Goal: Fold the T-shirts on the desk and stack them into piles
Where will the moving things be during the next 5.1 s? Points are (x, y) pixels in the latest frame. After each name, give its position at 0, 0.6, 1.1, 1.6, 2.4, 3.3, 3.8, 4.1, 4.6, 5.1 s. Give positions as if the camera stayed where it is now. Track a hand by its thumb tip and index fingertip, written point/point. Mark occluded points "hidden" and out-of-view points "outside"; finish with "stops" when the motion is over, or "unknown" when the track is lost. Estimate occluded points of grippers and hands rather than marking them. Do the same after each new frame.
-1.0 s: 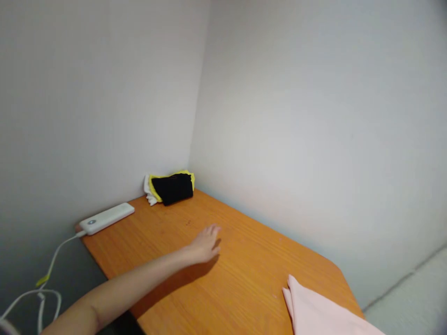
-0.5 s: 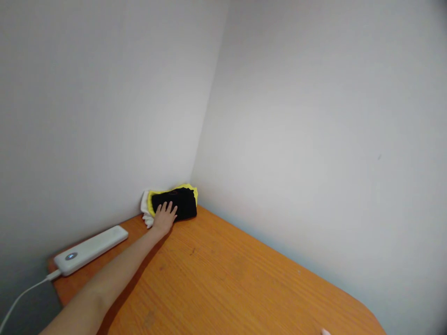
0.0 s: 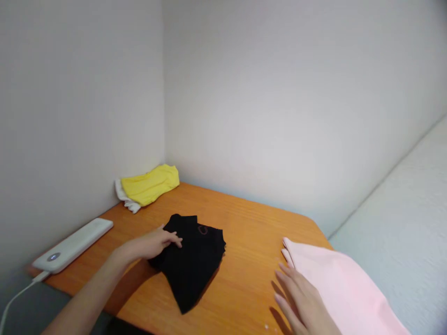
black printed T-shirt: (191, 258) (198, 281) (210, 320) (246, 311) (203, 240) (198, 250) (194, 244) (199, 247) (176, 246) (175, 245)
left hand: (176, 241)/(182, 246) (203, 304)/(208, 281) (134, 256)/(143, 237) (152, 159)/(147, 136) (195, 220)/(193, 213) (197, 212)/(203, 203) (255, 306)/(242, 293) (243, 289)/(239, 298) (157, 268)/(148, 293) (140, 272)/(136, 269)
right hand: (280, 302)/(277, 279) (217, 318)/(220, 313) (300, 322)/(292, 304) (366, 215)/(351, 200) (226, 245)/(232, 233) (222, 224)/(225, 212) (242, 218)/(245, 217) (249, 206)/(249, 209) (182, 179)/(186, 178) (183, 194)/(186, 193)

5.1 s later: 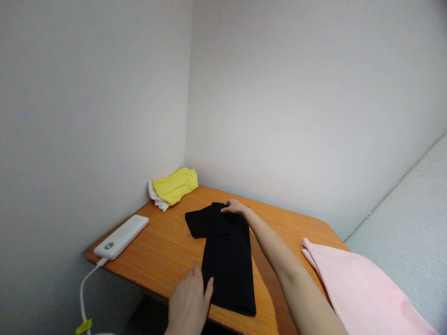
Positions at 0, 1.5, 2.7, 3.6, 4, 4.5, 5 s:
black printed T-shirt: (226, 255) (235, 251) (266, 242) (294, 268) (294, 268) (294, 268) (317, 290)
left hand: (205, 278)/(199, 276) (199, 214)/(193, 214) (246, 230)/(246, 223) (237, 235)/(241, 222) (229, 250)/(238, 240) outside/(251, 296) (253, 299)/(253, 286)
right hand: (222, 207)/(224, 206) (212, 227)/(218, 211) (212, 270)/(225, 241) (243, 276)/(242, 240) (265, 302)/(257, 260) outside/(282, 293) (330, 324)/outside

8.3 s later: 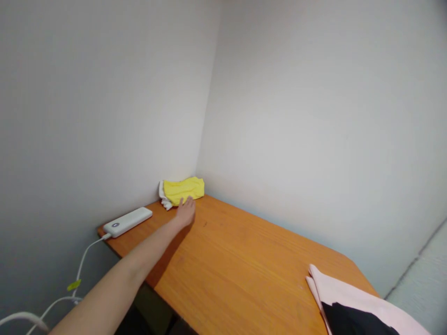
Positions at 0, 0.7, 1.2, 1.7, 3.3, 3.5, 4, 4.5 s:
yellow T-shirt: (183, 190) (202, 184) (226, 252) (217, 253) (123, 293) (179, 281) (195, 306) (197, 306)
left hand: (202, 212)/(202, 203) (200, 168)/(201, 168) (215, 264)/(220, 267) (243, 288)/(241, 278) (129, 199)/(127, 186) (187, 185)/(184, 174) (195, 241)/(194, 234) (198, 238)/(197, 228)

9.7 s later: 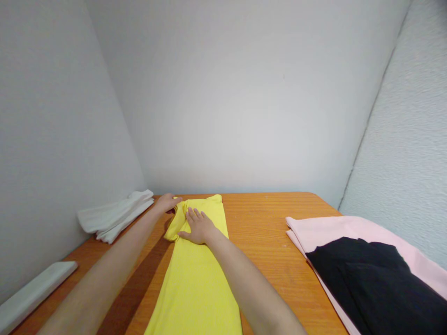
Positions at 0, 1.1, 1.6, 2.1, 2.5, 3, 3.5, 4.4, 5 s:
yellow T-shirt: (198, 270) (196, 321) (196, 320) outside (195, 299) (208, 285) outside hidden hidden
white T-shirt: (115, 215) (115, 215) (115, 215) (115, 215) (115, 215) (115, 215) (115, 215) (106, 191) (160, 212)
left hand: (183, 200)/(179, 205) (182, 239)/(184, 223) outside outside (158, 264)/(164, 249) (204, 232)/(202, 230) (386, 195)/(331, 185) (152, 203)/(147, 197) (164, 224)/(158, 236)

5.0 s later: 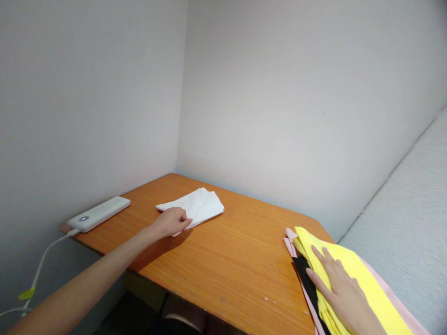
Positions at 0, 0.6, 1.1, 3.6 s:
white T-shirt: (195, 207) (208, 257) (209, 296) (202, 277)
left hand: (190, 218)/(181, 226) (206, 301)/(216, 288) (202, 325)/(205, 312) (148, 147)/(153, 141)
right hand: (315, 275)/(309, 253) outside (196, 331)/(207, 320) (366, 183)/(372, 180)

